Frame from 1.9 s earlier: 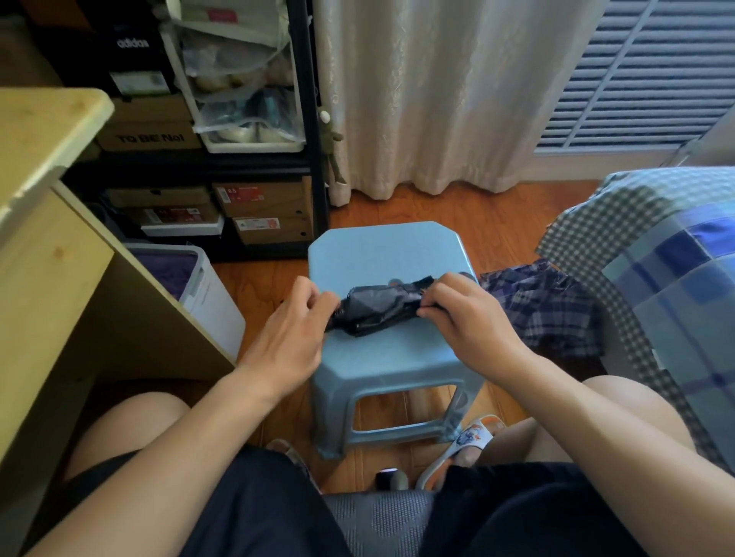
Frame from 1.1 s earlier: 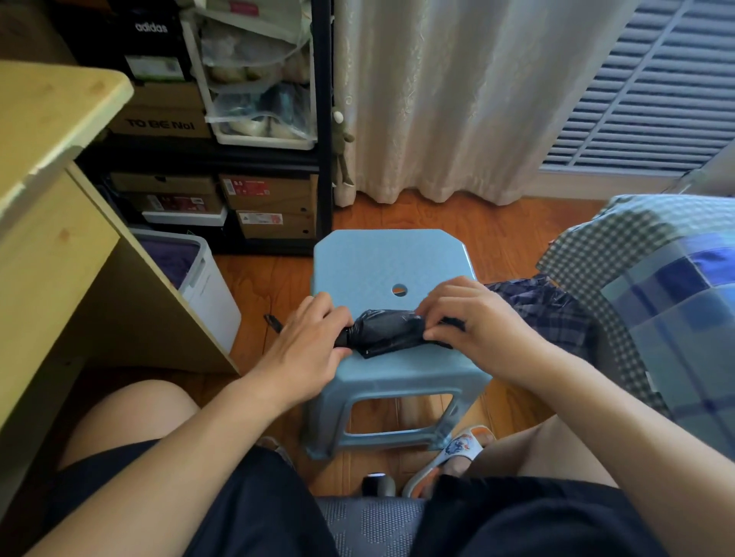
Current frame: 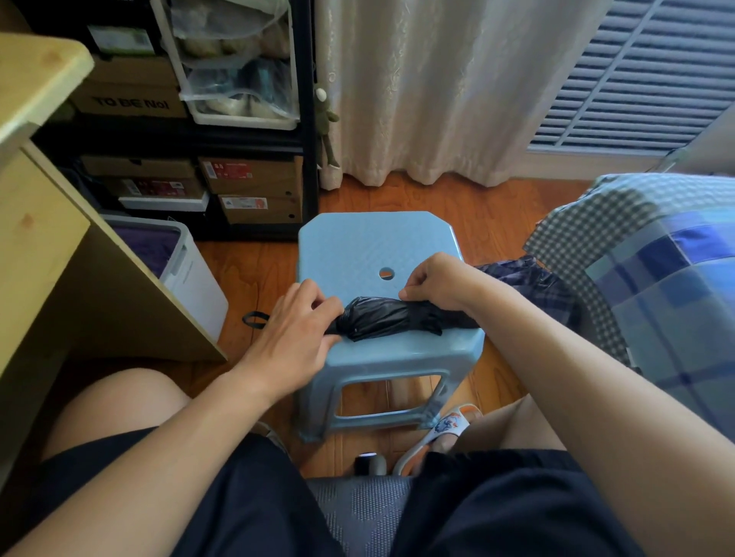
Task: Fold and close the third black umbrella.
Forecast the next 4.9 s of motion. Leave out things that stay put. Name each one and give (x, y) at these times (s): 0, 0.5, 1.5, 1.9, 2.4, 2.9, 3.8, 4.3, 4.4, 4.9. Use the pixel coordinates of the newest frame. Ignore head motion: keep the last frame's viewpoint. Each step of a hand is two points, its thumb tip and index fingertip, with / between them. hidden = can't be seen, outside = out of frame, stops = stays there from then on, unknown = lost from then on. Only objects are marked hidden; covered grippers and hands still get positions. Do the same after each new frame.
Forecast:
black folding umbrella: (385, 317) (389, 313) (390, 317) (389, 319) (387, 313) (381, 320) (384, 311) (383, 310) (379, 309) (375, 301)
left hand: (337, 339)/(334, 318) (333, 317)/(340, 289) (355, 324)/(356, 327) (351, 320)/(353, 326) (351, 300)/(350, 313) (354, 309)/(348, 304) (360, 324)/(354, 320) (338, 284)/(339, 293) (334, 278)/(336, 285) (332, 304)/(338, 286)
right hand: (398, 293)/(408, 296) (447, 286)/(446, 288) (431, 320)/(435, 309) (435, 315)/(436, 316) (438, 288)/(440, 300) (434, 297)/(437, 285) (421, 304)/(433, 316) (427, 289)/(431, 283) (418, 321)/(425, 305) (421, 287)/(428, 295)

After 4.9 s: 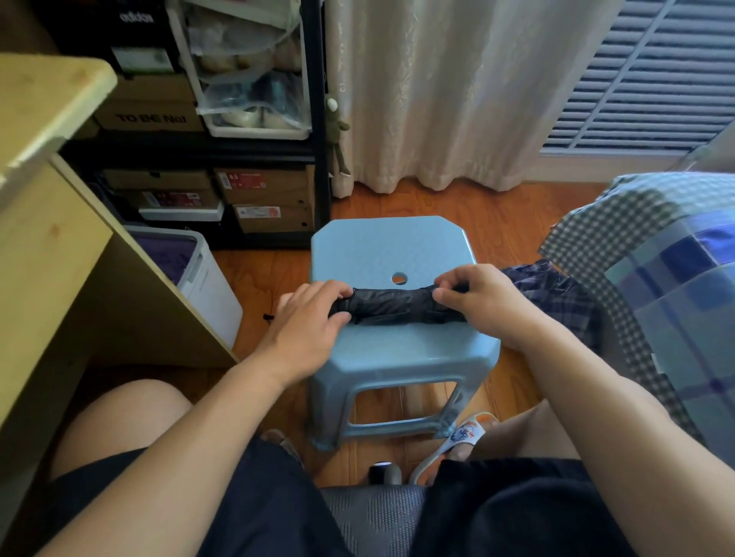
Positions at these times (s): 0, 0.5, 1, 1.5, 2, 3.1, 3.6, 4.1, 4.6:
left hand: (345, 309)/(351, 291) (365, 295)/(358, 305) (353, 289)/(360, 294) (368, 306)/(363, 297) (360, 281)/(359, 296) (372, 274)/(360, 295) (357, 269)/(358, 283) (358, 291)/(354, 299) (356, 276)/(355, 290)
right hand: (434, 291)/(442, 299) (438, 290)/(444, 305) (438, 339)/(445, 312) (434, 286)/(433, 279) (438, 278)/(452, 297) (436, 278)/(450, 296) (428, 273)/(438, 290) (427, 297)/(437, 295) (431, 279)/(448, 295)

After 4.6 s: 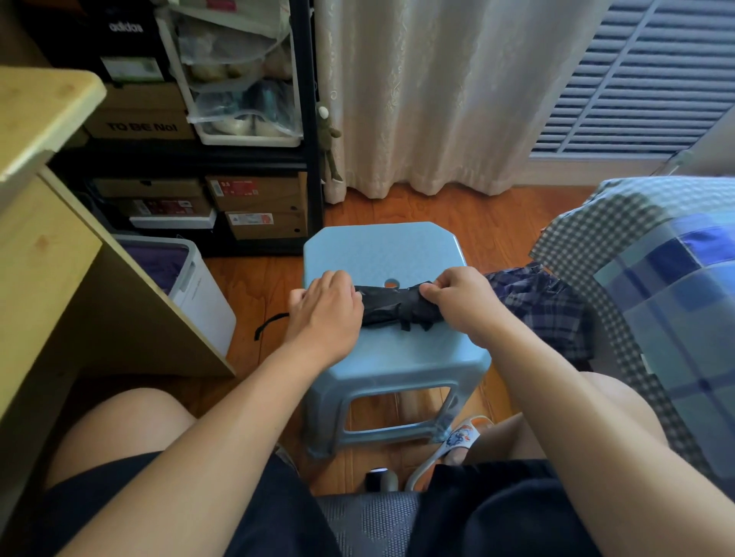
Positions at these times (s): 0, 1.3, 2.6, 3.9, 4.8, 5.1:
black folding umbrella: (386, 306) (379, 308) (377, 306) (383, 301) outside outside
left hand: (349, 283)/(348, 297) (336, 292)/(350, 296) (342, 293)/(346, 294) (350, 320)/(341, 300) outside outside
right hand: (423, 285)/(440, 301) (411, 280)/(416, 281) (410, 263)/(413, 274) (468, 269)/(462, 272) (368, 14)/(391, 17) outside

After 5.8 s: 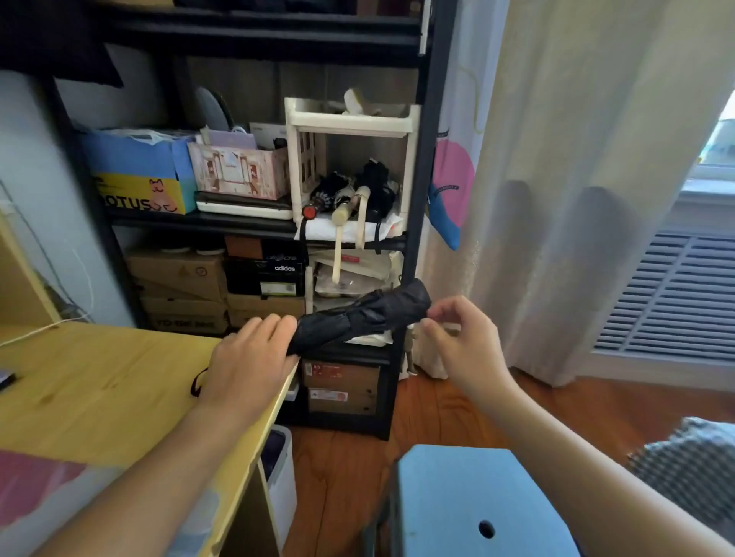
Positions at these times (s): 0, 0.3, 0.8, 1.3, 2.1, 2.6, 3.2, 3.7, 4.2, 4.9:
black folding umbrella: (345, 322) (357, 324) (365, 327) (365, 328) (370, 342) (374, 345) (368, 339) (330, 246) (343, 200) (326, 175)
left hand: (293, 360)/(290, 331) (297, 362)/(294, 336) (297, 364)/(296, 332) (297, 364)/(297, 330) (297, 361)/(302, 332) (298, 358)/(308, 334) (298, 368)/(303, 334) (341, 277)/(342, 299) (325, 236)/(332, 250) (273, 290)/(268, 272)
right hand: (425, 320)/(428, 313) (433, 324)/(445, 317) (436, 333)/(442, 335) (439, 337)/(444, 322) (444, 334)/(451, 338) (458, 326)/(453, 337) (435, 310)/(433, 285) (394, 288)/(378, 307) (359, 223)/(355, 228) (318, 192)/(329, 190)

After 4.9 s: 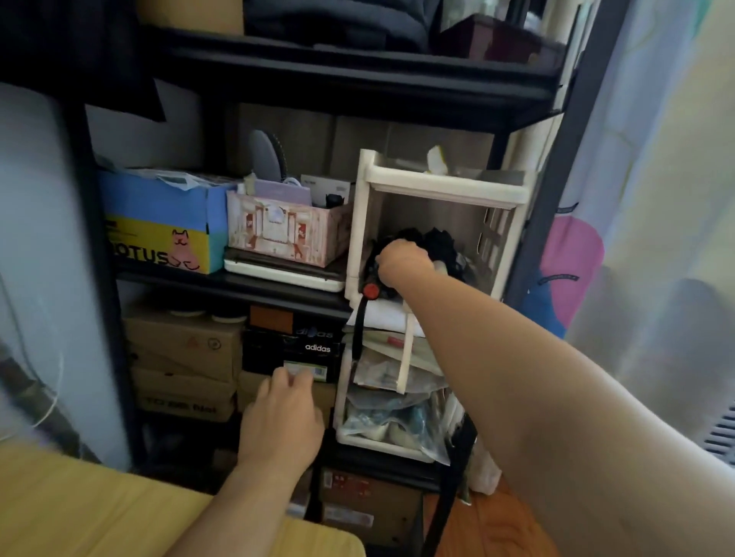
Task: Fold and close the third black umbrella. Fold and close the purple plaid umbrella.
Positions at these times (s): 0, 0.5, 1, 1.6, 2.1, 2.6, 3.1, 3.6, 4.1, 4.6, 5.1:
left hand: (316, 400)/(311, 369) (564, 484)/(567, 494) outside outside outside outside outside outside outside outside outside
right hand: (384, 264)/(395, 262) (658, 471)/(641, 462) outside outside outside outside outside outside outside outside outside

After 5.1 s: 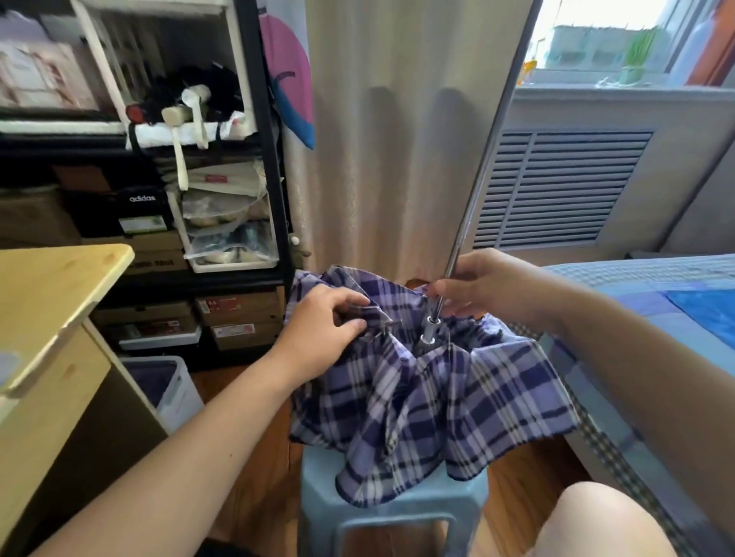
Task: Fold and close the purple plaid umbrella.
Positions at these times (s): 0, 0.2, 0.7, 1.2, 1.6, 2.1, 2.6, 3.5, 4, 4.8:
purple plaid umbrella: (419, 379) (419, 378) (407, 388) (413, 387) (402, 401) (411, 381) (400, 399) (403, 405) (403, 403) (403, 396)
left hand: (364, 320)/(368, 300) (362, 311)/(362, 310) (400, 299)/(385, 293) (351, 334)/(367, 320) (379, 298)/(383, 293) (310, 292)/(313, 300) (359, 311)/(355, 298) (401, 370)/(381, 298) (395, 334)/(390, 311) (409, 327)/(411, 337)
right hand: (431, 286)/(430, 295) (438, 279)/(435, 289) (430, 272)/(428, 284) (434, 273)/(428, 283) (435, 281)/(429, 291) (459, 243)/(456, 250) (419, 253)/(420, 264) (403, 261)/(406, 270) (384, 272)/(393, 280) (410, 349)/(419, 344)

